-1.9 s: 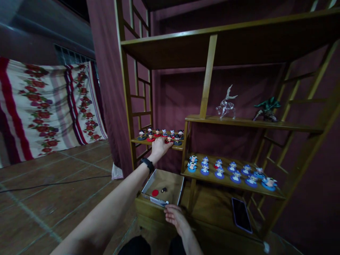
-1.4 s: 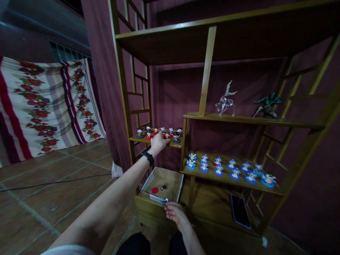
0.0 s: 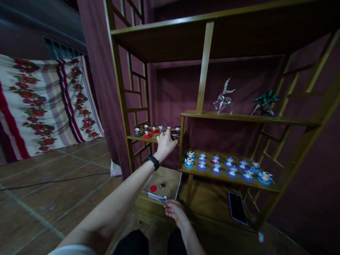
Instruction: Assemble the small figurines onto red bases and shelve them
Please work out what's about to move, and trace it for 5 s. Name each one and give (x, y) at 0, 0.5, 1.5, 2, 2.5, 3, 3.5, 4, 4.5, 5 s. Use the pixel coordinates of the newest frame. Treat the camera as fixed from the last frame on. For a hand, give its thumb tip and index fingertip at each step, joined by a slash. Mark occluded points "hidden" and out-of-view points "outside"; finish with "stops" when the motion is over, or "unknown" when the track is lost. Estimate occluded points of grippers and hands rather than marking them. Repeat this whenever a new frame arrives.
round red base: (154, 188) (154, 188) (154, 188) (154, 188) (156, 187) (157, 178) (155, 179) (156, 178) (158, 176) (158, 175)
small black-haired figurine: (162, 186) (162, 186) (162, 186) (162, 186) (162, 185) (164, 182) (163, 178) (161, 176) stops
left hand: (177, 140)/(171, 128) (168, 138)/(161, 129) unknown
right hand: (167, 204)/(167, 203) (167, 204)/(167, 203) (166, 204)/(166, 203) (165, 203)/(163, 202) (164, 187)/(160, 183) (163, 183)/(162, 181) (164, 176)/(163, 177) (160, 175)/(160, 175) stops

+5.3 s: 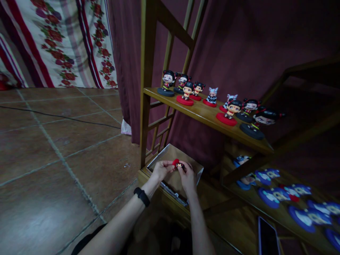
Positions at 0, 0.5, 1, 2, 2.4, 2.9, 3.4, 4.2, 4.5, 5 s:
round red base: (175, 163) (176, 162) (175, 164) (180, 169) (179, 168) (174, 166) (177, 168) (174, 165) stops
small black-haired figurine: (181, 166) (181, 165) (180, 167) (182, 175) (182, 173) (181, 167) (185, 168) (183, 167) (181, 167) (180, 168)
left hand: (176, 167)/(177, 164) (177, 166)/(177, 165) (174, 167)/(177, 165) (177, 178)/(180, 173) (177, 176)/(181, 171) (172, 168)/(172, 166) (175, 168)/(175, 168) (171, 166)/(171, 165) stops

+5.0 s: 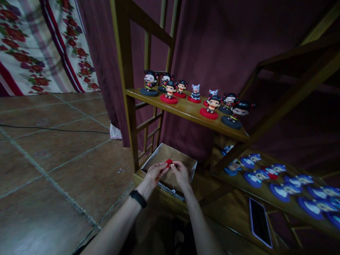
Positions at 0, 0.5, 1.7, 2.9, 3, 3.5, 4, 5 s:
round red base: (169, 162) (168, 163) (169, 165) (169, 171) (169, 170) (169, 169) (167, 186) hidden
small black-haired figurine: (174, 165) (173, 165) (173, 167) (170, 165) (170, 165) (171, 164) (170, 181) (180, 222)
left hand: (167, 165)/(167, 163) (169, 165)/(169, 164) (170, 167)/(169, 166) (170, 167)/(168, 165) (170, 167)/(168, 166) (172, 171)/(170, 165) (171, 192)/(168, 180) (165, 234)/(176, 214)
right hand: (172, 166)/(172, 163) (173, 167)/(170, 163) (172, 168)/(171, 164) (171, 167)/(171, 163) (171, 167)/(171, 164) (174, 170)/(173, 166) (175, 191)/(174, 183) (174, 227)/(177, 215)

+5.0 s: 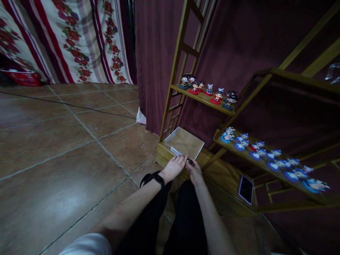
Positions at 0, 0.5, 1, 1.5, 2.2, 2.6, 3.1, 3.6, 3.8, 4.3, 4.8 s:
small black-haired figurine: (190, 161) (188, 163) (185, 157) (182, 158) (182, 159) (182, 160) (183, 159) (186, 162) (186, 163) stops
left hand: (182, 164)/(189, 157) (183, 167)/(188, 160) (183, 164)/(182, 159) (180, 161)/(179, 159) (181, 162)/(179, 160) (182, 163)/(178, 160) (182, 163)/(180, 160) (183, 165)/(184, 161) (183, 166)/(185, 161) (181, 166)/(185, 161) (180, 165)/(183, 163)

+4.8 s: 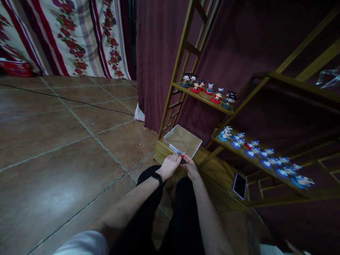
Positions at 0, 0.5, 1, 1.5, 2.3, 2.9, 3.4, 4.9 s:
right hand: (182, 164)/(182, 155) (182, 165)/(182, 156) (183, 165)/(182, 156) (180, 162)/(181, 157) (180, 160)/(181, 157) (182, 159)/(181, 157) stops

